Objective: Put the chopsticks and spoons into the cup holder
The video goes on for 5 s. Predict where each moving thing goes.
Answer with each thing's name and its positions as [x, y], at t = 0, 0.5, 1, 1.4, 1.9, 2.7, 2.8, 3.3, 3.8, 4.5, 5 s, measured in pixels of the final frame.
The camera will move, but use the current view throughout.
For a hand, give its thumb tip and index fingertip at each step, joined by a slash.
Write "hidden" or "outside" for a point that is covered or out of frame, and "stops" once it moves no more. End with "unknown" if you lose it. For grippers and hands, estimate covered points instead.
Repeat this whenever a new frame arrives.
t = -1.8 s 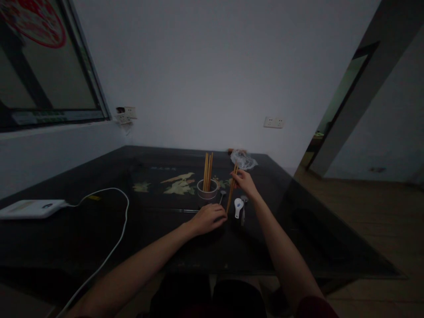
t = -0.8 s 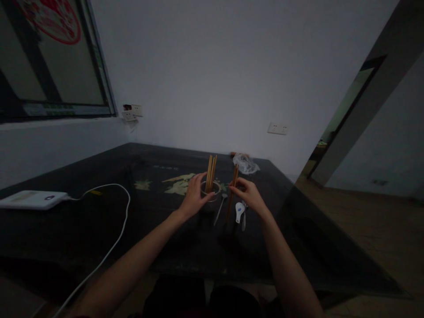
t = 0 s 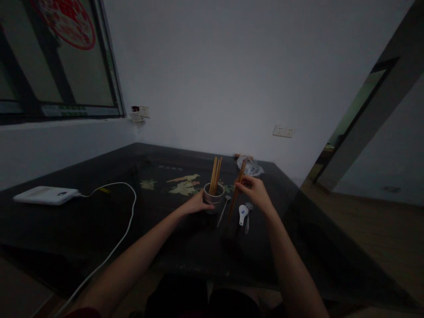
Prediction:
pair of brown wooden chopsticks: [237, 187] [234, 164] [224, 174] [223, 176] [222, 176] [220, 177] [220, 178] hidden hidden hidden hidden
left hand: [215, 209]/[214, 189] [214, 210]/[214, 189] [215, 210]/[214, 188] [214, 209]/[213, 189] [214, 209]/[213, 189] [214, 209]/[213, 190] [214, 209]/[214, 190] [215, 209]/[213, 189] [212, 198]/[209, 181] [199, 174]/[202, 178] [241, 205]/[240, 206]
right hand: [235, 184]/[236, 185] [236, 157]/[235, 158] [222, 172]/[222, 172] [221, 177]/[221, 175] [220, 178]/[220, 176] [220, 177]/[219, 175] [220, 177]/[219, 176] [244, 195]/[240, 196] [246, 197]/[243, 203] [250, 197]/[246, 202] [250, 197]/[247, 202]

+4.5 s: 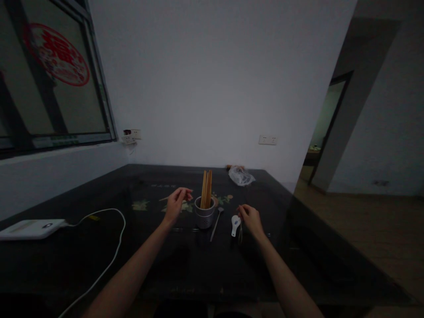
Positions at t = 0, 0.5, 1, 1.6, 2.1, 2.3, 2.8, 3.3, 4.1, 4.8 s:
long-handled metal spoon: [217, 223] [217, 223] [220, 214] [226, 218] [227, 224] [222, 230] [225, 224] [219, 192] [189, 185] [198, 190]
left hand: [186, 189]/[190, 193] [229, 215]/[229, 216] [218, 223]/[219, 223] [221, 223]/[220, 223] [223, 227]/[222, 228] [224, 230]/[223, 229] [227, 224]/[226, 225] [220, 200]/[215, 205] [195, 187]/[192, 187] [201, 193]/[201, 198]
right hand: [239, 206]/[237, 212] [241, 206]/[238, 212] [241, 207]/[239, 212] [240, 208]/[239, 213] [240, 208]/[239, 212] [240, 208]/[238, 213] [240, 208]/[239, 213] [242, 207]/[240, 212] [206, 213]/[215, 194] [199, 217]/[208, 198]

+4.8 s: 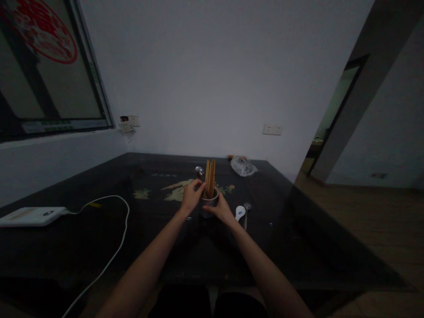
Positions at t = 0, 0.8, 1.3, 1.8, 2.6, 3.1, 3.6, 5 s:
left hand: [205, 183]/[205, 188] [206, 184]/[205, 188] [206, 186]/[204, 190] [203, 185]/[203, 187] [195, 182]/[194, 177] [193, 181]/[192, 175] [196, 180]/[197, 178] [227, 233]/[228, 235]
right hand: [203, 207]/[212, 188] [204, 207]/[212, 188] [204, 207]/[212, 188] [204, 207]/[212, 188] [204, 208]/[212, 187] [205, 209]/[212, 187] [224, 209]/[223, 194] [246, 207]/[249, 203]

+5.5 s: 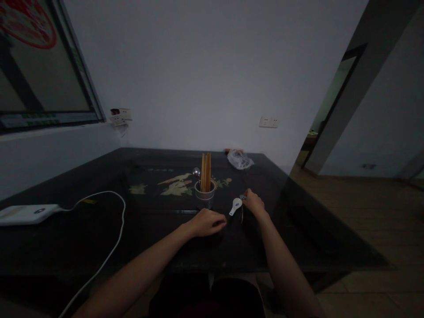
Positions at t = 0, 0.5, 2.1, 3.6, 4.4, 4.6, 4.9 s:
short metal spoon: [242, 206] [243, 206] [251, 182] [211, 182] stops
left hand: [224, 224]/[224, 226] [224, 225]/[224, 226] [205, 206]/[205, 186] [205, 206]/[205, 189] stops
right hand: [243, 199]/[245, 196] [243, 198]/[245, 196] [251, 179]/[255, 174] [214, 179]/[212, 182] [226, 173]/[225, 168] [238, 171]/[235, 173] [251, 180]/[248, 187]

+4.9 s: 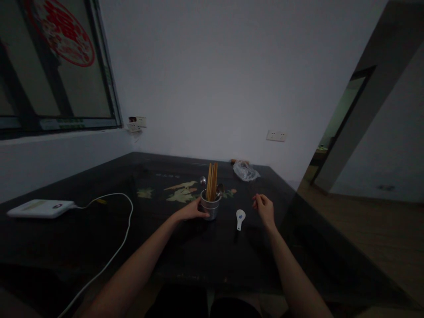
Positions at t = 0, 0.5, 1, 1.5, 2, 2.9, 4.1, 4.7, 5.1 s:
white ceramic soup spoon: [240, 218] [240, 218] [240, 218] [240, 218] [240, 218] [242, 219] [245, 222] [201, 187] [200, 186]
left hand: [209, 218]/[210, 200] [209, 215]/[210, 198] [205, 218]/[208, 201] [199, 218]/[197, 213] [214, 244]/[209, 241] [237, 213]/[234, 213] [244, 222]/[241, 224] [203, 184]/[201, 184] [199, 181]/[198, 184]
right hand: [256, 194]/[253, 201] [249, 198]/[248, 205] [248, 199]/[247, 206] [248, 200]/[246, 207] [248, 200]/[246, 207] [246, 204]/[245, 207] [254, 202]/[252, 203] [229, 213]/[229, 207] [207, 217]/[212, 198]

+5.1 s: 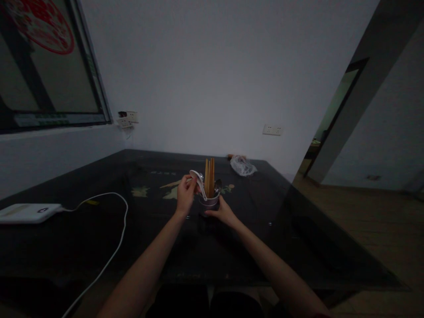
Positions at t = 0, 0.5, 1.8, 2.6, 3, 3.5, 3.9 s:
long-handled metal spoon: [203, 184] [203, 184] [203, 184] [203, 184] [203, 184] [205, 184] [212, 185]
short metal spoon: [217, 187] [217, 187] [217, 187] [217, 187] [217, 187] [221, 188] [228, 190]
white ceramic soup spoon: [198, 182] [201, 182] [210, 195] [210, 195] [210, 195] [213, 193] [219, 195]
round gray utensil cup: [209, 202] [209, 202] [209, 202] [209, 202] [211, 205] [212, 203] [218, 205]
left hand: [197, 177]/[196, 180] [197, 179]/[196, 181] [208, 191]/[207, 189] [196, 188]/[197, 186] [200, 191]/[203, 193] [203, 193]/[205, 193] [208, 196]/[209, 195]
right hand: [206, 213]/[211, 194] [204, 213]/[211, 194] [206, 216]/[212, 197] [206, 216]/[213, 196] [205, 216]/[212, 196] [206, 214]/[213, 196] [213, 214]/[219, 197]

